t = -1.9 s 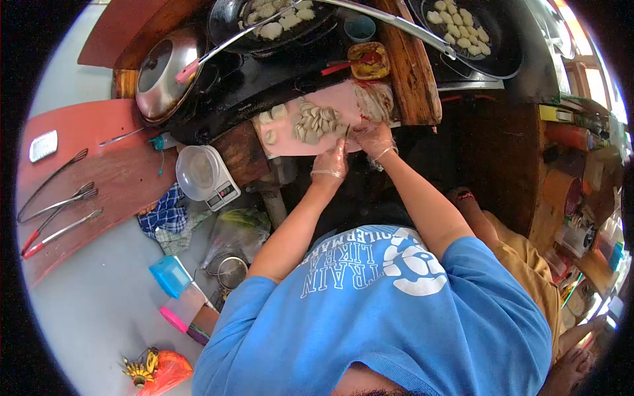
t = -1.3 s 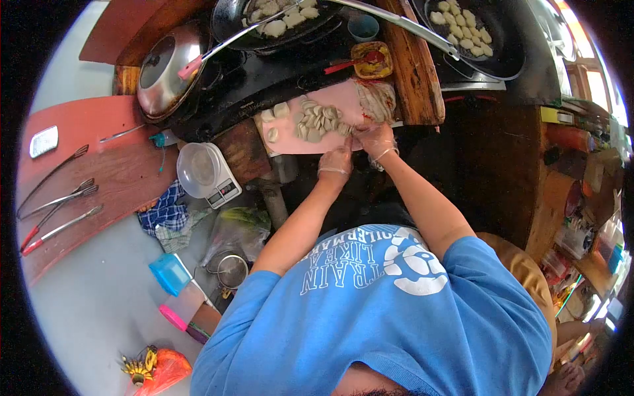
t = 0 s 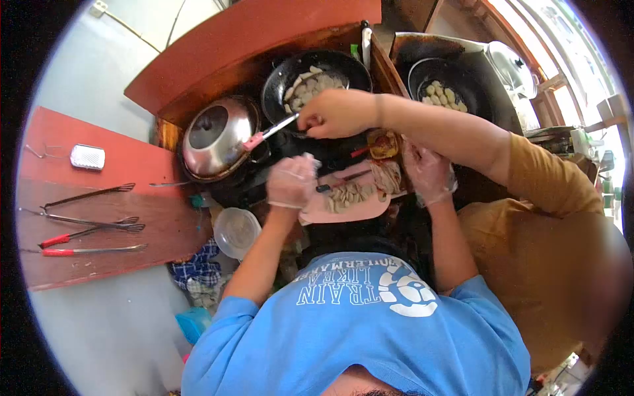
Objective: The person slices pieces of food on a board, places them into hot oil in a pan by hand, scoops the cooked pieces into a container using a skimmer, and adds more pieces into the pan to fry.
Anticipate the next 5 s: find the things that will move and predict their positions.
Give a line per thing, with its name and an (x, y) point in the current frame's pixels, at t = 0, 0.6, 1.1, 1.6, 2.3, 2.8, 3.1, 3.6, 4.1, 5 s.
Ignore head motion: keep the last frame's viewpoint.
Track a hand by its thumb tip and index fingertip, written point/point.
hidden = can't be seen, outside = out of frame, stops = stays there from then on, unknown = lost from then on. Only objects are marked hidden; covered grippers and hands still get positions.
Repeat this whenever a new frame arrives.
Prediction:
metal mesh skimmer: hidden (357, 97) (357, 99) (373, 97) (371, 107) (370, 109) (371, 111) (374, 121) (381, 139) (353, 109)
long metal spoon with pink handle: (282, 124) (282, 124) (282, 124) (282, 124) (282, 124) (282, 124) (282, 124) (282, 124) (282, 124) (468, 104)
left hand: (311, 166)/(307, 157) (261, 151)/(255, 150) (277, 85)/(256, 80) (319, 24)/(305, 22) (443, 57)/(440, 53) (460, 77)/(448, 69) (461, 74)/(448, 67) (478, 85)/(465, 78) (494, 102)/(483, 93) (525, 133)/(518, 128)
right hand: (347, 134)/(345, 132) (264, 149)/(245, 140) (296, 94)/(272, 86) (414, 137)/(426, 141) (413, 152)/(422, 155) (416, 155)/(422, 160) (417, 165)/(420, 161) (413, 167)/(416, 166) (405, 172)/(411, 170) (406, 178)/(408, 155)

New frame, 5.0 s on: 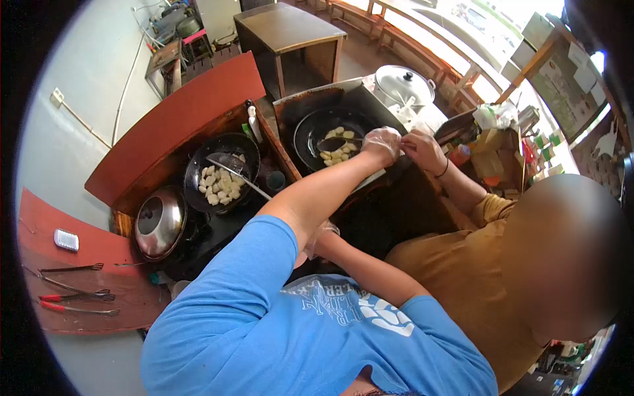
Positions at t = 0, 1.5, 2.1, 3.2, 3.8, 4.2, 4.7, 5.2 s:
metal mesh skimmer: (247, 181) (250, 187) (240, 177) (237, 178) (241, 165) (244, 178) (243, 178) (244, 168)
long metal spoon with pink handle: (355, 140) (180, 125) (155, 209) (171, 211) (157, 204) (185, 224) (175, 206) (160, 189)
left hand: (398, 143)/(392, 142) (169, 47)/(172, 81) (152, 170)/(154, 182) (168, 215)/(169, 217) (162, 206)/(161, 208) (177, 224)/(173, 228) (168, 208)/(169, 209) (155, 188)/(159, 182)
right hand: (287, 226)/(287, 207) (284, 213)/(288, 210) (264, 202)/(273, 200) (270, 206)/(277, 205) (276, 191)/(281, 187) (286, 191)/(292, 190) (274, 186)/(284, 191) (289, 189)/(288, 185)

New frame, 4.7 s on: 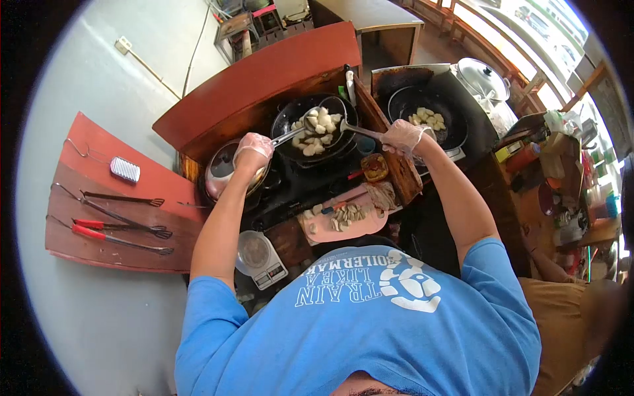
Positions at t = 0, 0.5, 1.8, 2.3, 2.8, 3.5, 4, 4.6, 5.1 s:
metal mesh skimmer: (352, 128) (353, 119) (352, 135) (359, 128) (360, 117) (353, 136) (345, 144) stops
long metal spoon with pink handle: (285, 137) (270, 119) (280, 131) (283, 114) (261, 115) (275, 160) (274, 136) (266, 151) (291, 150)
left hand: (262, 147)/(262, 148) (249, 126)/(252, 122) (263, 133)/(262, 136) (260, 122)/(260, 120) (244, 125)/(240, 130) (252, 159)/(252, 161) (257, 141)/(256, 138) (254, 152)/(252, 154) (283, 159)/(285, 162)
right hand: (382, 140)/(390, 147) (396, 145)/(395, 142) (384, 151)/(389, 159) (385, 147)/(391, 151) (395, 134)/(400, 138) (391, 161)/(397, 162) (379, 164)/(381, 173) (377, 167)/(378, 176) (382, 169)/(382, 180)

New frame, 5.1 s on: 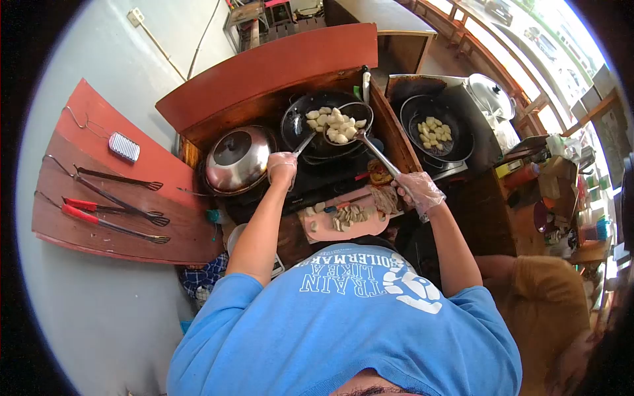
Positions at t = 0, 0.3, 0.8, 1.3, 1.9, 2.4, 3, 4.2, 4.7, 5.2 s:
metal mesh skimmer: (369, 145) (374, 143) (378, 144) (357, 143) (352, 147) (358, 148) (355, 145) (334, 141) (326, 140) (322, 139)
long metal spoon with pink handle: (303, 145) (313, 141) (304, 133) (296, 134) (284, 118) (290, 142) (297, 147) stops
batch of pale fried food pieces: (336, 125) (342, 123) (345, 122) (331, 119) (330, 123) (343, 119) (351, 118) (343, 109) (334, 109) (329, 108)
left hand: (293, 152)/(294, 156) (304, 148)/(305, 149) (294, 143)/(296, 143) (277, 145)/(277, 144) (265, 142)/(264, 136) (281, 153)/(276, 154) (361, 161)/(364, 164) (332, 161)/(336, 159) (325, 157)/(329, 157) (322, 160)/(325, 159)
right hand: (399, 174)/(397, 184) (406, 176)/(404, 187) (412, 178)/(410, 189) (384, 171)/(383, 181) (376, 180)/(374, 190) (373, 197)/(370, 196) (358, 189)/(358, 196) (503, 211)/(499, 220) (524, 215)/(522, 224) (525, 219)/(524, 227)

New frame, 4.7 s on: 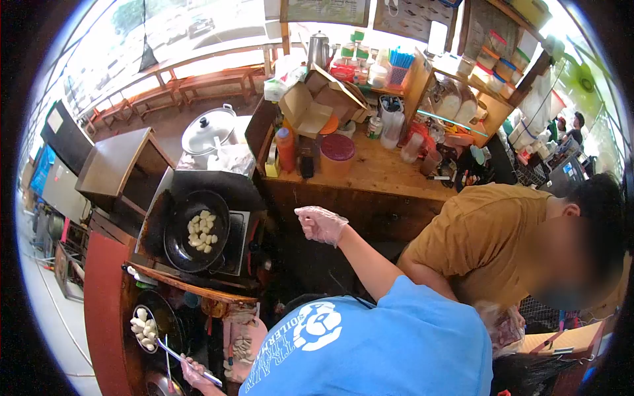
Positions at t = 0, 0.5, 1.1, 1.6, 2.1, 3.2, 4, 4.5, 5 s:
round maroon lid: (337, 148) (337, 148) (337, 148) (329, 143) (333, 141) (383, 172) stops
left hand: (179, 358)/(181, 352) (181, 358)/(183, 353) (186, 358)/(186, 352) (186, 354)/(190, 354) stops
right hand: (298, 208)/(307, 213) (308, 198)/(317, 203) (334, 163)/(343, 160) (317, 152)/(340, 134) (327, 151)/(346, 133) (385, 173)/(380, 176) (352, 155)/(350, 157) (357, 151)/(347, 154) (354, 146)/(349, 154)

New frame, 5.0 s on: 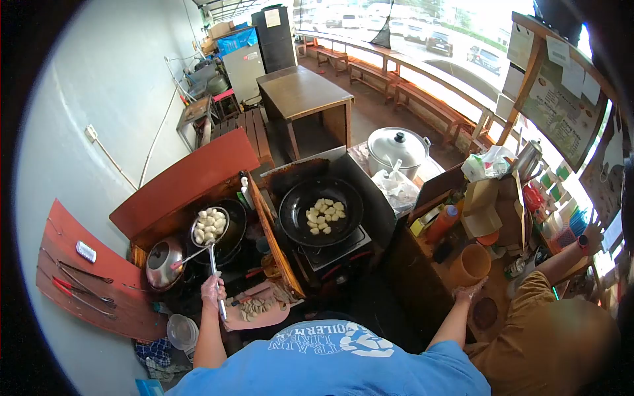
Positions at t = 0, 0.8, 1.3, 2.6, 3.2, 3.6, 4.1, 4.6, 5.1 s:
metal mesh skimmer: (212, 255) (211, 258) (210, 258) (211, 258) (207, 260) (197, 263) (192, 265) (186, 268) (184, 264)
orange plastic container: (470, 266) (471, 267) (473, 275) (451, 253) (348, 236) (240, 236) (198, 234) (171, 230) (191, 227)
batch of pale fried food pieces: (209, 226) (209, 230) (210, 229) (208, 226) (205, 227) (198, 234) (192, 236) (185, 238) (182, 234)
left hand: (215, 272)/(219, 275) (215, 272)/(218, 278) (212, 273)/(216, 274) (218, 275)/(217, 280) (214, 280)/(213, 286) (203, 282)/(203, 289) (197, 287)/(196, 291) (189, 288)/(190, 293) (187, 283)/(187, 288)
right hand: (489, 275)/(479, 276) (484, 274)/(478, 273) (483, 281)/(479, 282) (461, 269)/(461, 257) (390, 241)/(388, 228) (287, 223)/(293, 219) (230, 213)/(241, 216) (189, 197)/(206, 203) (210, 200)/(236, 203)

